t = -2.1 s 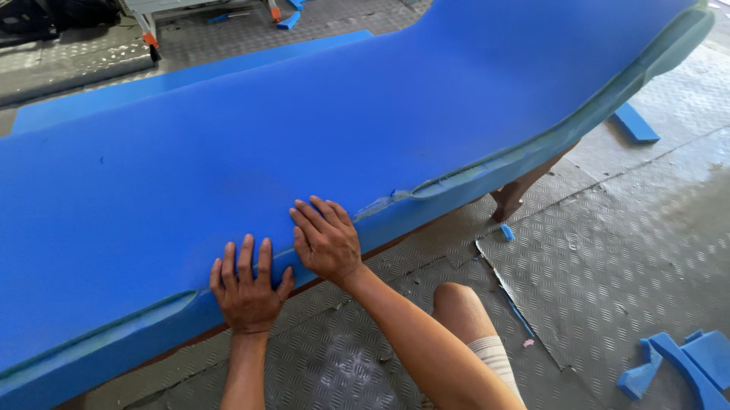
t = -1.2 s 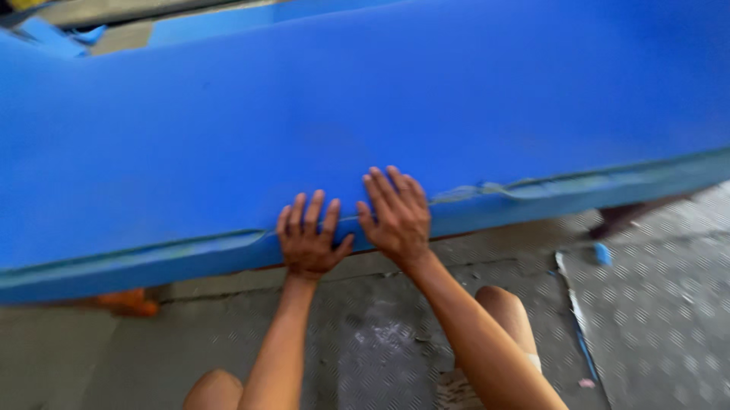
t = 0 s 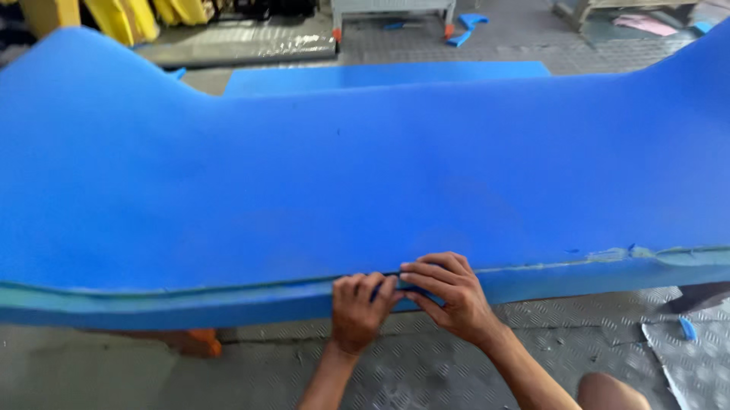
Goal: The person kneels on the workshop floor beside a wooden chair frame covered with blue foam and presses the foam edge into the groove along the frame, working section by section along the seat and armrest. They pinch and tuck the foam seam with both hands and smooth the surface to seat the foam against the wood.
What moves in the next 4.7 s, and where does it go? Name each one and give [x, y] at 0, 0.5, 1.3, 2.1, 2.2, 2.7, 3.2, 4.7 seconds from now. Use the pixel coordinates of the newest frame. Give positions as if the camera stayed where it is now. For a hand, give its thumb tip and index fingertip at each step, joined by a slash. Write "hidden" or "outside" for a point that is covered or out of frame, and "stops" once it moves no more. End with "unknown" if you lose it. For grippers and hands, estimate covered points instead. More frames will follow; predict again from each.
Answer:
large blue foam sheet: [365, 177] [329, 179] [364, 179] [366, 179] [364, 181] [364, 184] [370, 183] [340, 188]
left hand: [400, 291]/[390, 276] [398, 298]/[390, 279] [402, 297]/[391, 269] [402, 292]/[398, 263] [398, 290]/[396, 262] [397, 289]/[395, 267] [398, 280]/[396, 273] [372, 287]/[367, 270]
right hand: [417, 292]/[415, 276] [409, 293]/[407, 277] [406, 294]/[406, 271] [409, 291]/[409, 260] [409, 289]/[410, 258] [406, 288]/[406, 266] [406, 281]/[405, 267] [381, 285]/[378, 269]

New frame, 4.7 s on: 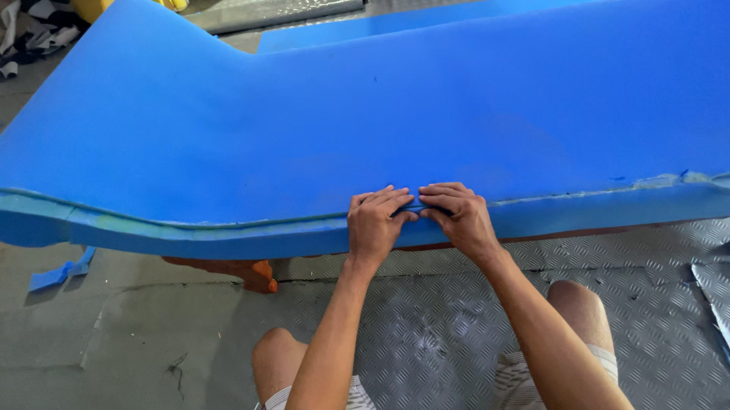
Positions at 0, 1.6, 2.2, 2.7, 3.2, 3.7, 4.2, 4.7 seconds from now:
large blue foam sheet: [382, 123] [369, 122] [261, 135] [235, 147] [239, 143] [238, 144] [346, 133] [368, 128]
left hand: [415, 213]/[409, 199] [391, 214]/[387, 202] [387, 204]/[381, 199] [371, 198]/[364, 200] [391, 198]/[388, 196] [397, 198]/[391, 191] [379, 237]/[377, 195] [372, 234]/[367, 199]
right hand: [424, 212]/[420, 197] [399, 210]/[396, 199] unknown

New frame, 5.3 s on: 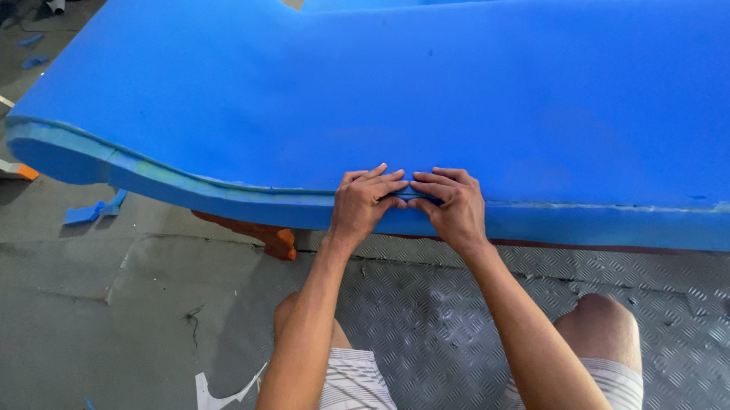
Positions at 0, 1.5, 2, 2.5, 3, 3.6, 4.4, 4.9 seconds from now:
large blue foam sheet: [416, 100] [404, 102] [405, 102] [396, 100] [394, 99] [404, 99] [385, 97] [343, 91]
left hand: [405, 203]/[405, 184] [381, 199]/[380, 186] [365, 221]/[363, 180] [349, 204]/[347, 179] [352, 197]/[351, 182] [341, 218]/[343, 179] [332, 218]/[332, 181] [327, 221]/[326, 183]
right hand: [410, 202]/[413, 181] [387, 196]/[386, 184] [382, 207]/[385, 177] [358, 205]/[360, 177] [358, 195]/[359, 183] [355, 204]/[357, 181] [362, 199]/[363, 191] [338, 218]/[335, 186]

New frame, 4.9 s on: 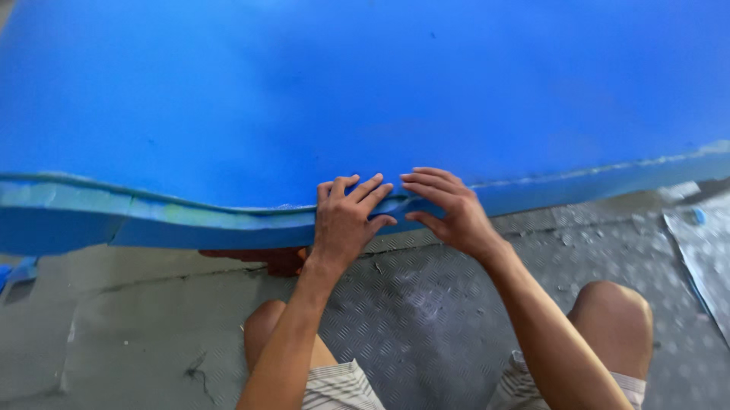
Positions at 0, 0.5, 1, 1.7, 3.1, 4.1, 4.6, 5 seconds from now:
large blue foam sheet: [399, 85] [396, 90] [402, 92] [398, 94] [383, 107] [405, 97] [395, 96] [392, 97]
left hand: [395, 223]/[388, 185] [394, 209]/[388, 184] [394, 200]/[387, 191] [391, 201]/[386, 188] [364, 208]/[359, 194] [357, 226]/[352, 190] [340, 216]/[335, 194] [340, 203]/[335, 197]
right hand: [409, 218]/[404, 186] [399, 204]/[397, 184] [397, 197]/[394, 188] [403, 197]/[398, 189] [371, 208]/[371, 194] [376, 214]/[377, 186] [345, 212]/[345, 194] [346, 202]/[344, 198]

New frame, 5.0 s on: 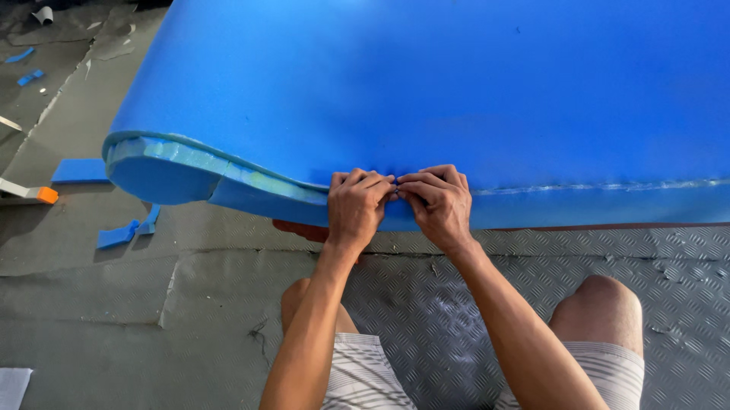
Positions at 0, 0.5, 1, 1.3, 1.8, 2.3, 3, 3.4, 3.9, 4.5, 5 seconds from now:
large blue foam sheet: [462, 85] [458, 89] [447, 93] [461, 89] [457, 94] [455, 99] [465, 94] [456, 99] [447, 103] stops
left hand: [398, 191]/[394, 184] [376, 208]/[375, 178] [380, 195]/[374, 190] [365, 213]/[365, 181] [353, 202]/[353, 181] [351, 191]/[348, 192] [324, 204]/[330, 175] [325, 201]/[328, 178] [327, 188]/[324, 187] [295, 201]/[304, 171] [297, 188]/[301, 176]
right hand: [404, 190]/[402, 185] [383, 205]/[381, 178] [385, 193]/[381, 186] [379, 208]/[380, 180] [359, 203]/[362, 181] [362, 193]/[362, 187] [349, 210]/[347, 179] [333, 203]/[336, 178] [335, 193]/[334, 186] [315, 207]/[322, 171] [310, 196]/[313, 175]

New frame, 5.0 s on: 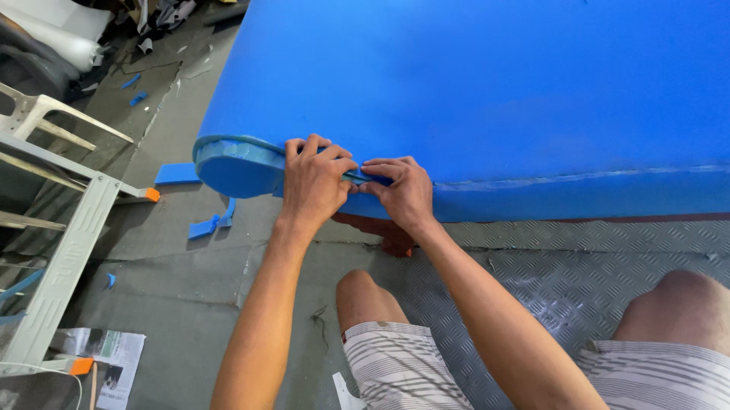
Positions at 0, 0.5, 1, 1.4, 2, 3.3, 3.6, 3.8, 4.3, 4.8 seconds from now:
large blue foam sheet: [502, 82] [496, 86] [506, 77] [491, 81] [478, 83] [475, 83] [470, 83] [472, 84] [469, 86] [451, 86]
left hand: [350, 180]/[353, 169] [348, 176]/[350, 175] [326, 188]/[334, 155] [330, 176]/[331, 160] [331, 164]/[330, 165] [310, 168]/[312, 160] [312, 159]/[312, 159] [296, 182]/[308, 145] [290, 165]/[296, 145] [298, 150]/[297, 149]
right hand: [362, 187]/[365, 168] [363, 180]/[363, 173] [344, 191]/[349, 162] [340, 179]/[345, 161] [342, 171]/[343, 164] [318, 171]/[318, 160] [320, 166]/[319, 160] [316, 177]/[324, 154] [301, 166]/[303, 149] [303, 161]/[303, 155]

